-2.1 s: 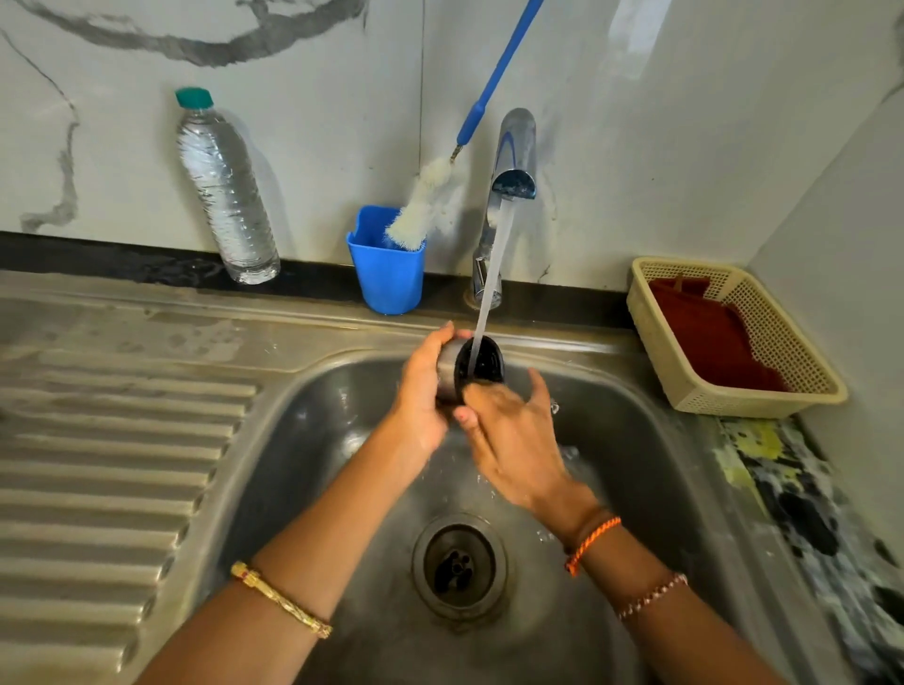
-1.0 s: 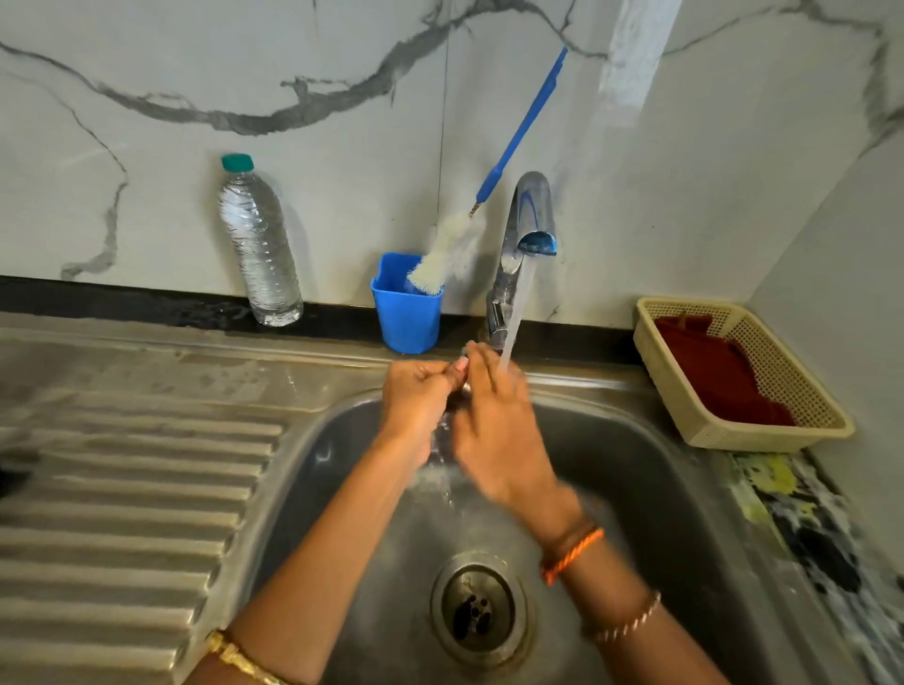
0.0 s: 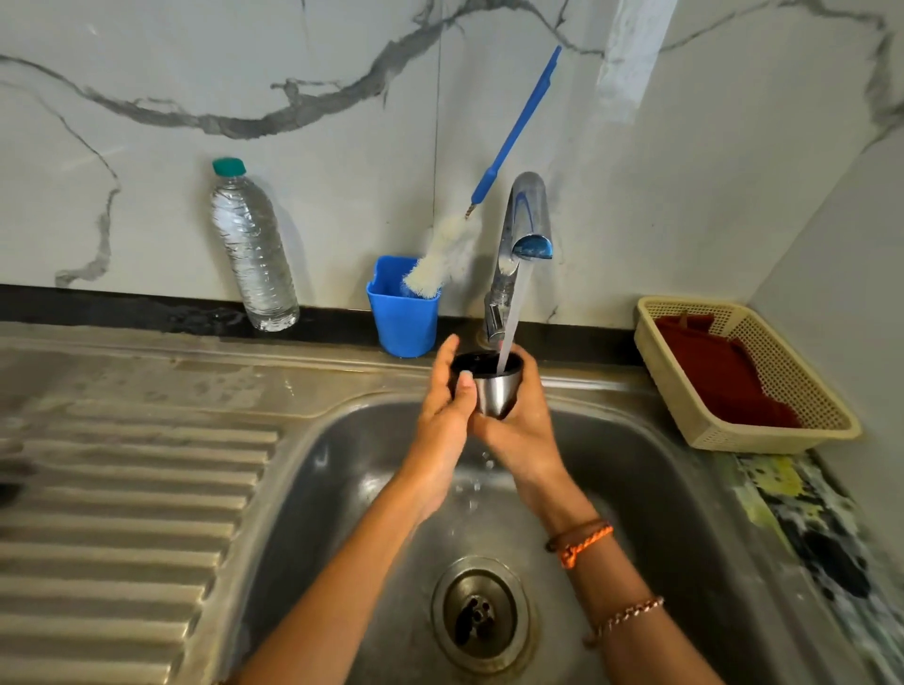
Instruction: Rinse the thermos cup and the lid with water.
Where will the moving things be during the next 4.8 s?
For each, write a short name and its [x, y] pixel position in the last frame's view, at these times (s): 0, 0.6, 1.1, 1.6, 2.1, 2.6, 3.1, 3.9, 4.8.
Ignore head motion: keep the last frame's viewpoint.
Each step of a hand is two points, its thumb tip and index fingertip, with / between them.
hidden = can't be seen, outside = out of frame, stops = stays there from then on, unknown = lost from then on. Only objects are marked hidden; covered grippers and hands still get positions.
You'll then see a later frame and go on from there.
small steel thermos cup: [489, 383] [481, 419] [478, 368] [488, 394] [489, 417] [500, 395] [467, 392] [483, 453] [155, 496]
left hand: [474, 375]/[466, 330] [458, 379]/[488, 388] [472, 324]/[480, 334] [486, 352]/[493, 381] [490, 358]/[499, 376] [495, 352]/[501, 366] [447, 345]/[465, 361] [530, 420]/[477, 435] [59, 502]/[78, 476]
right hand: [448, 415]/[486, 344] [449, 445]/[447, 451] [503, 352]/[458, 363] [491, 418]/[482, 423] [504, 386]/[476, 394] [525, 384]/[503, 398] [464, 333]/[461, 371] [481, 507]/[474, 453] [55, 581]/[129, 476]

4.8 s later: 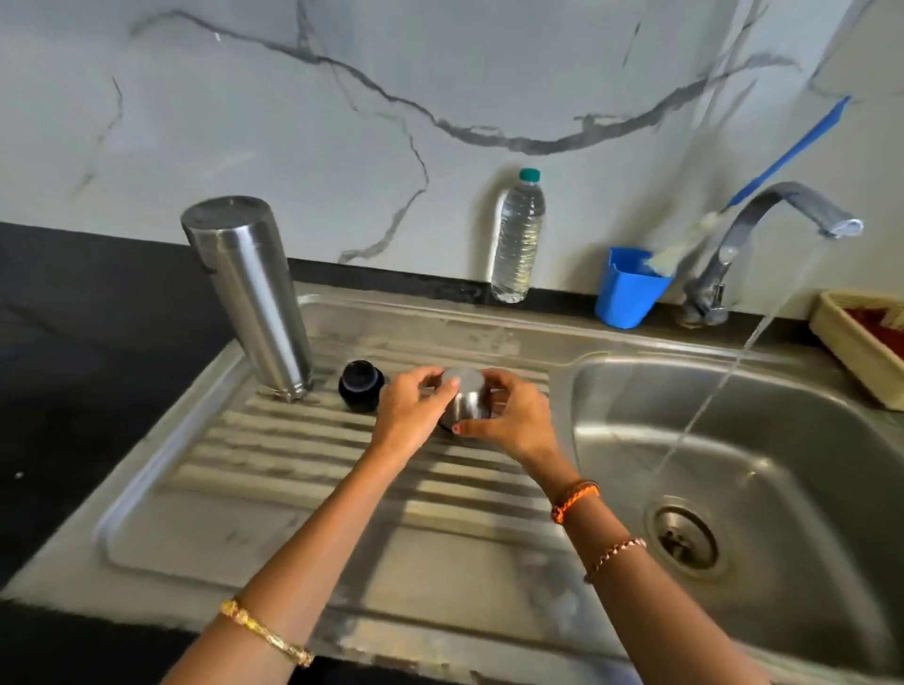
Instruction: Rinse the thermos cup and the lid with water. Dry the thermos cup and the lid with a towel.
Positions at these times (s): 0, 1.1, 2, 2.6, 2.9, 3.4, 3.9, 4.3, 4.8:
small steel thermos cup: [465, 398] [396, 384] stops
tall steel thermos bottle: [254, 297] [254, 297] [254, 297] [254, 297] [254, 297] [254, 297] [277, 307] [364, 199] [548, 335]
left hand: [455, 380]/[443, 371] [468, 391]/[476, 385] [666, 322]/[668, 318] [677, 385]/[683, 384] [653, 352]/[653, 338] [363, 337]/[310, 306] [254, 278]/[211, 253] [293, 206]/[237, 106] [498, 346]/[538, 322]
right hand: [450, 430]/[475, 375] [557, 401]/[559, 400] [714, 278]/[717, 301] [736, 403]/[736, 399] [741, 364]/[735, 339] [442, 345]/[445, 297] [257, 309]/[240, 250] [344, 168]/[309, 176] [532, 300]/[533, 298]

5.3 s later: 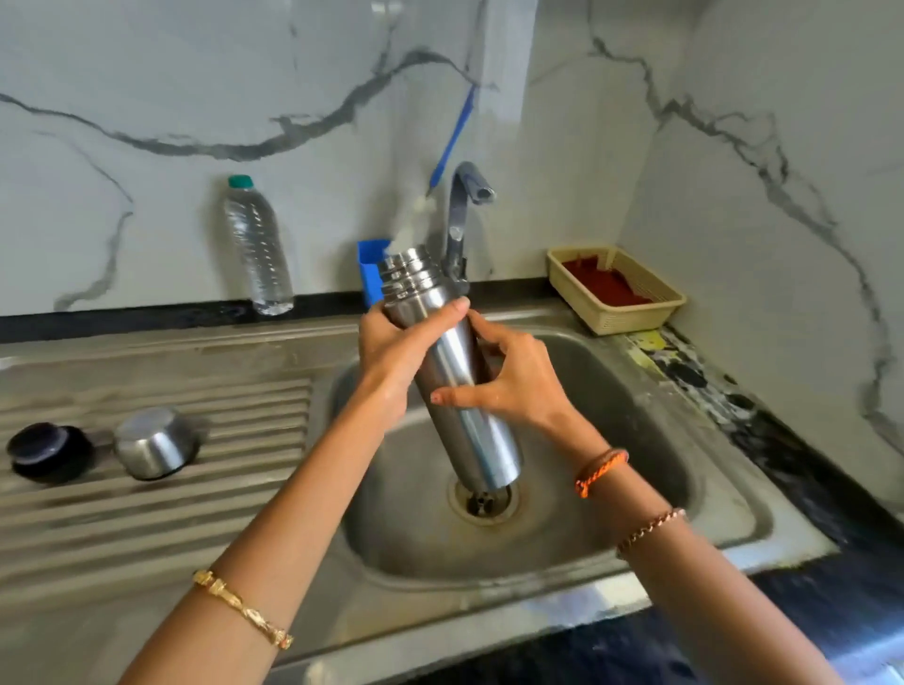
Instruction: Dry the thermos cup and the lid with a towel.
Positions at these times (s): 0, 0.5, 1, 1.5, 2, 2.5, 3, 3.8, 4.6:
tall steel thermos bottle: [452, 374] [487, 375] [487, 387] [472, 344] [306, 417] [245, 455] [229, 454] [192, 459] [176, 499]
red towel: [605, 282] [615, 305] [619, 310] [611, 282] [482, 432] [389, 466] [289, 511] [193, 483] [238, 567]
left hand: [463, 303]/[433, 295] [543, 334]/[508, 303] [538, 343]/[506, 316] [530, 304]/[491, 274] [291, 410]/[229, 355] [159, 493]/[90, 406] [102, 429]/[40, 412] [72, 471]/[116, 411] outside
right hand: [430, 394]/[446, 315] [620, 316]/[628, 318] [624, 290]/[634, 292] [654, 263]/[626, 250] [454, 421]/[454, 402] [323, 499]/[323, 444] [161, 533]/[229, 449] [125, 460]/[139, 393] [203, 507]/[188, 536]

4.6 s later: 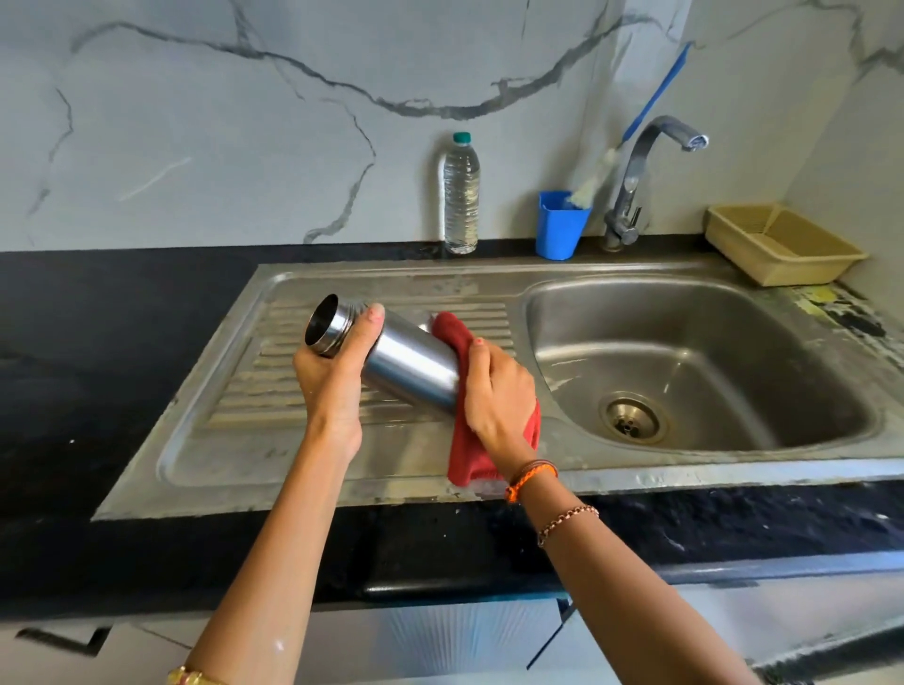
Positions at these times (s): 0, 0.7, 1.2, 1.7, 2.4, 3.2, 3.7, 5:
tall steel thermos bottle: [410, 362] [408, 365] [427, 356] [416, 366] [429, 378] [419, 365] [420, 365] [448, 345]
red towel: [473, 403] [459, 398] [496, 410] [481, 413] [497, 419] [445, 379] [448, 376] [494, 386]
left hand: [376, 311]/[354, 306] [377, 312]/[350, 303] [400, 303]/[373, 290] [392, 304]/[367, 300] [393, 326]/[362, 304] [433, 345]/[404, 269] [439, 329]/[398, 288] [457, 286]/[412, 273]
right hand: [484, 342]/[462, 366] [464, 331]/[442, 352] [512, 351]/[486, 372] [489, 346]/[467, 367] [515, 362]/[493, 386] [449, 286]/[410, 288] [459, 291]/[433, 328] [506, 317]/[476, 347]

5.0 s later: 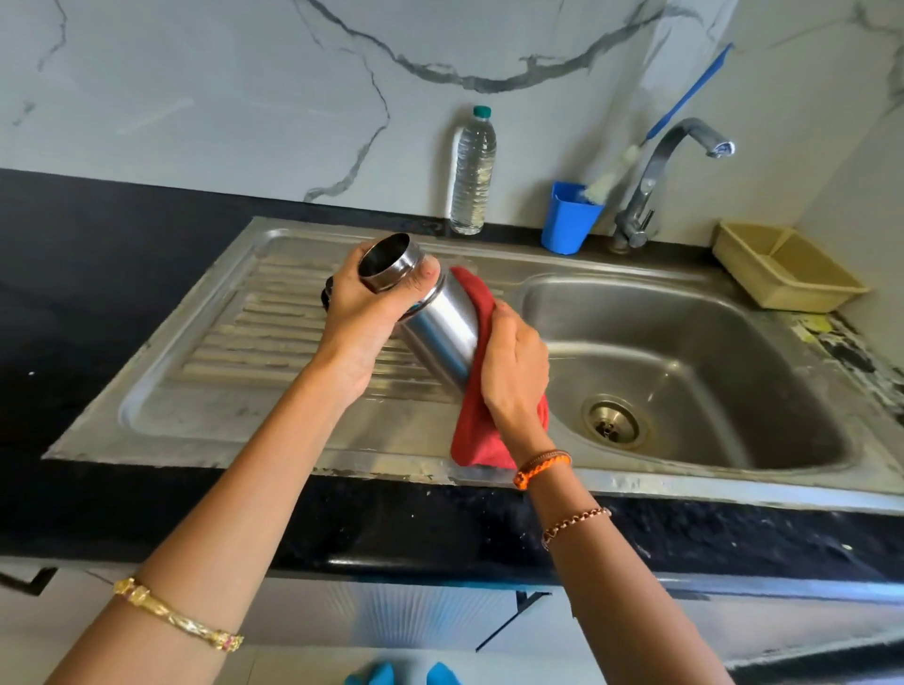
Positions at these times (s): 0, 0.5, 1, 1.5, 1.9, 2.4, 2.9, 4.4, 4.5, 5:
tall steel thermos bottle: [442, 325] [434, 332] [421, 335] [431, 344] [452, 349] [453, 357] [452, 354] [378, 347] [386, 334] [401, 333]
red towel: [483, 374] [461, 339] [449, 356] [465, 388] [505, 418] [496, 430] [509, 430] [418, 376] [442, 389] [450, 357]
left hand: [460, 263]/[414, 246] [455, 293]/[424, 268] [438, 241]/[418, 259] [433, 267]/[400, 260] [437, 278]/[406, 247] [468, 278]/[426, 249] [450, 291]/[421, 238] [396, 288]/[375, 247] [388, 281]/[362, 243] [415, 304]/[387, 243]
right hand: [505, 305]/[470, 332] [489, 253]/[467, 301] [469, 253]/[439, 293] [488, 295]/[463, 337] [530, 347]/[498, 367] [525, 351]/[487, 366] [524, 344]/[484, 347] [423, 265]/[390, 277] [453, 304]/[425, 326] [440, 242]/[410, 281]

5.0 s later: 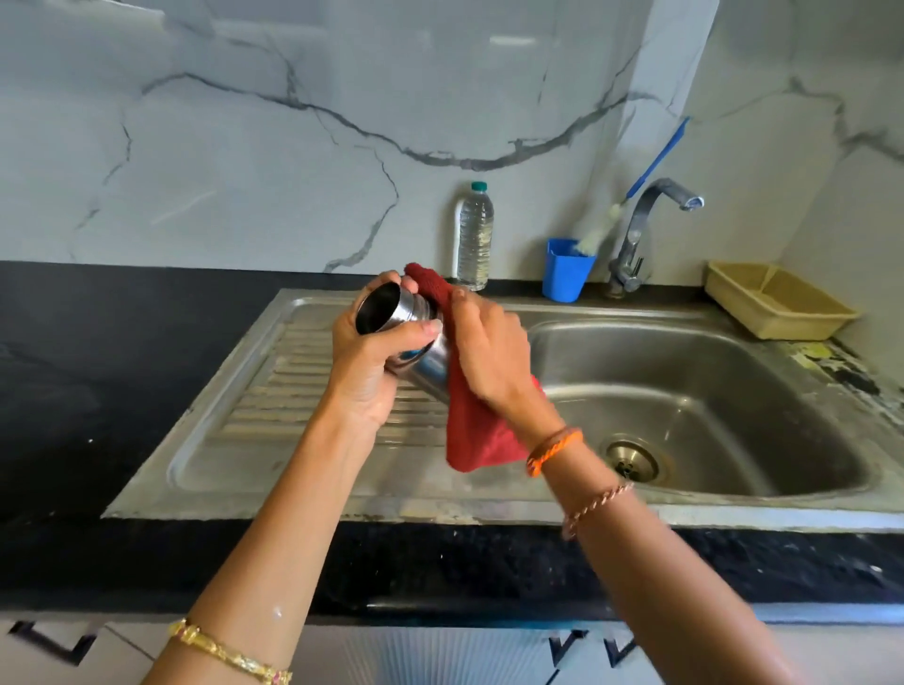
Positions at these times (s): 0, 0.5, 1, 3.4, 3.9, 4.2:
tall steel thermos bottle: [427, 360] [475, 364] [510, 311] [480, 381] [469, 361] [459, 360]
red towel: [469, 381] [571, 420] [563, 416] [589, 329] [504, 323] [487, 359]
left hand: [438, 334]/[410, 285] [434, 286]/[413, 256] [457, 250]/[427, 230] [528, 322]/[514, 268] [505, 323]/[474, 262] [498, 317]/[481, 257]
right hand: [455, 282]/[429, 317] [511, 350]/[495, 390] [591, 334]/[575, 349] [648, 243]/[594, 249] [513, 241]/[473, 279] [524, 283]/[498, 261]

